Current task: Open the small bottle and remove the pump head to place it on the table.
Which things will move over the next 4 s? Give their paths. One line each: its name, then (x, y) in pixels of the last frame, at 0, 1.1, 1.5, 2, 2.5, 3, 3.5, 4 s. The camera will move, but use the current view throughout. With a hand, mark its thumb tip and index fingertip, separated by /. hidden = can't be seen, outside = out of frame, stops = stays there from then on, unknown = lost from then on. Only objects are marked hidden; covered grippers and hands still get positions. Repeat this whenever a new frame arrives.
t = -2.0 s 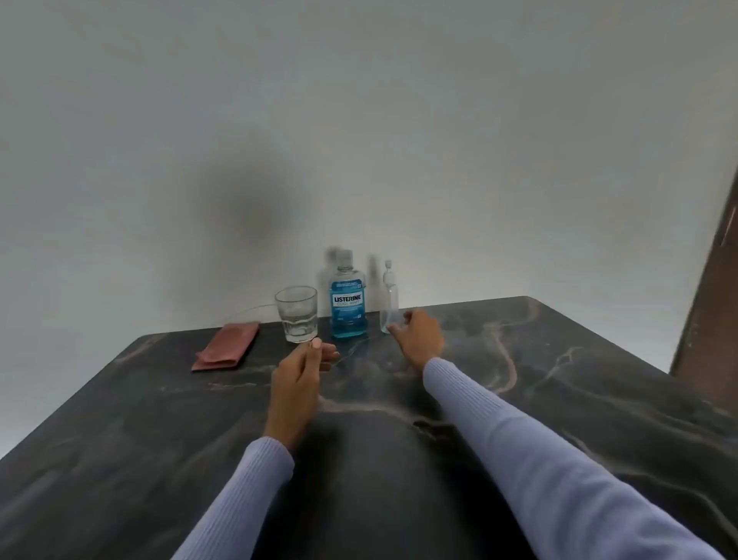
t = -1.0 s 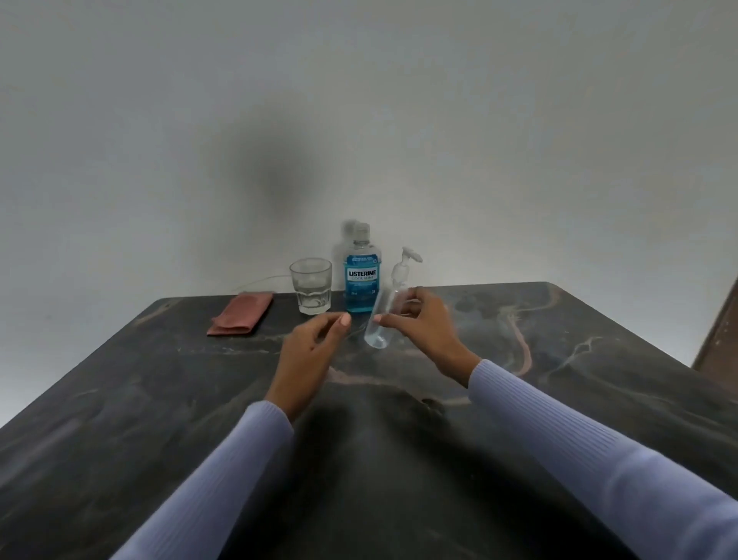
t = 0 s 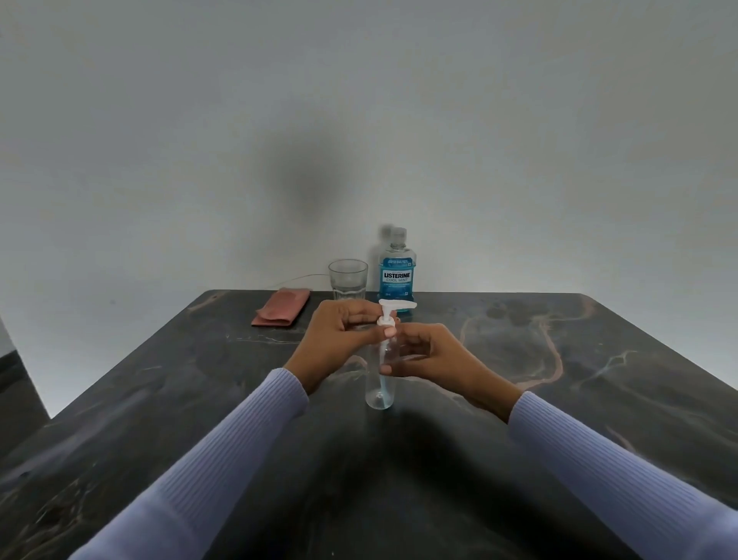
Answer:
small clear plastic bottle: (382, 372) (387, 378) (391, 380) (393, 383) (398, 380) (395, 379) (397, 374) (394, 373)
white pump head with tube: (386, 323) (390, 326) (395, 328) (400, 327) (406, 328) (398, 306) (381, 227) (349, 332)
left hand: (392, 327)/(392, 311) (402, 335)/(389, 322) (395, 335)/(395, 310) (409, 335)/(400, 318) (393, 336)/(395, 314) (405, 318)/(396, 296) (384, 222)/(377, 215) (357, 328)/(349, 325)
right hand: (378, 363)/(376, 340) (378, 372)/(387, 349) (383, 372)/(388, 350) (388, 366)/(392, 341) (391, 369)/(399, 345) (386, 370)/(392, 348) stops

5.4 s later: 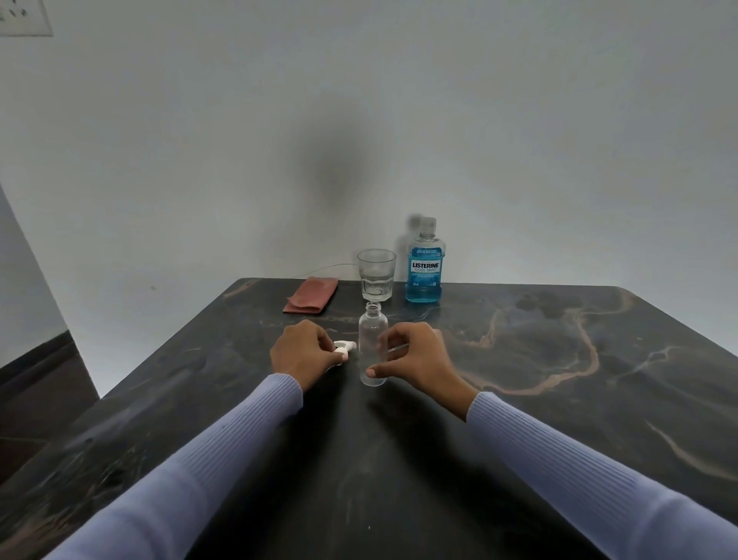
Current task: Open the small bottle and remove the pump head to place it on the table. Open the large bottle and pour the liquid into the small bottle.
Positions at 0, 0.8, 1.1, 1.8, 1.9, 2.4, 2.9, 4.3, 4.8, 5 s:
Listerine mouthwash bottle: (424, 268) (424, 268) (424, 268) (424, 268) (424, 268) (427, 268) (444, 290) (463, 340) stops
translucent bottle cap: (428, 225) (428, 225) (428, 225) (428, 225) (428, 225) (430, 225) (447, 240) (472, 271) stops
left hand: (349, 350)/(337, 349) (348, 247)/(343, 234) (414, 251)/(412, 242) (422, 286)/(414, 280) (418, 283)/(408, 278) (419, 276)/(407, 271) (434, 298)/(421, 289) (469, 299)/(452, 283) stops
right hand: (365, 371)/(378, 342) (444, 345)/(447, 330) (464, 336)/(466, 326) (445, 279)/(456, 270) (442, 276)/(453, 263) (440, 277)/(442, 266) (460, 295)/(460, 284) (459, 277)/(476, 264) (459, 279)/(465, 264) (458, 281)/(464, 263)

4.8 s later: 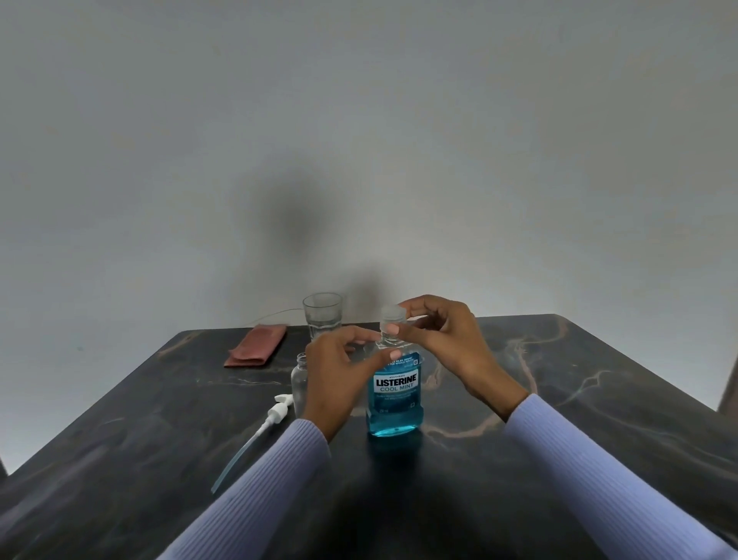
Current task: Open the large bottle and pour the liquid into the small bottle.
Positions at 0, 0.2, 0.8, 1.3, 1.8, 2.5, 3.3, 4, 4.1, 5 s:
small clear plastic bottle: (299, 384) (299, 384) (299, 384) (299, 384) (299, 384) (302, 392) (307, 400) (310, 406) (309, 406) (318, 407)
Listerine mouthwash bottle: (394, 387) (394, 386) (393, 385) (395, 384) (395, 384) (395, 383) (378, 385) (375, 373) (376, 374) (384, 366)
translucent bottle cap: (393, 319) (394, 318) (389, 313) (401, 300) (457, 419) stops
left hand: (397, 346)/(381, 332) (396, 348)/(382, 332) (392, 347)/(378, 332) (394, 348)/(379, 331) (394, 349)/(380, 331) (385, 353)/(365, 320) (322, 385)/(302, 359) (321, 390)/(315, 366) (324, 390)/(316, 367) (332, 391)/(317, 375)
right hand: (387, 326)/(394, 309) (386, 328)/(392, 308) (388, 322)/(393, 293) (397, 307)/(404, 288) (455, 430)/(440, 392) (405, 369)/(407, 345) (382, 371)/(382, 348) (367, 355)/(375, 322) (368, 355)/(377, 325) (366, 360)/(365, 321)

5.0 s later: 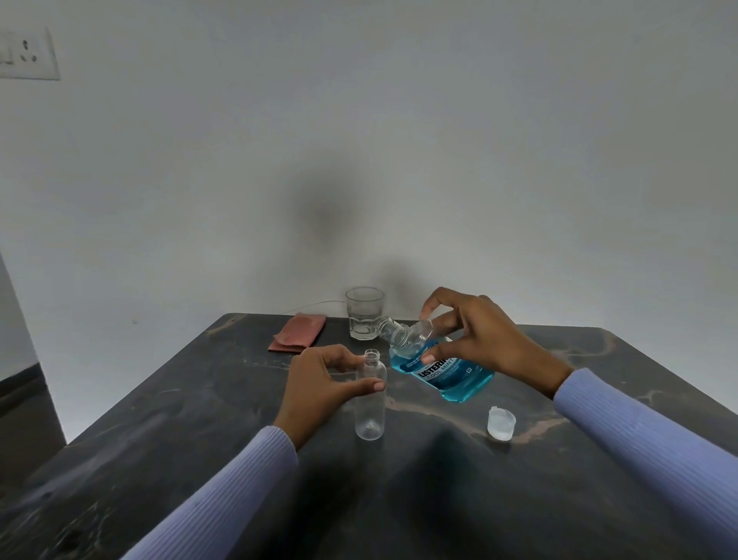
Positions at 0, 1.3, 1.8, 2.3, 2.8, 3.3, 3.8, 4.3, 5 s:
right hand: (420, 356)/(421, 318) (421, 357)/(407, 331) stops

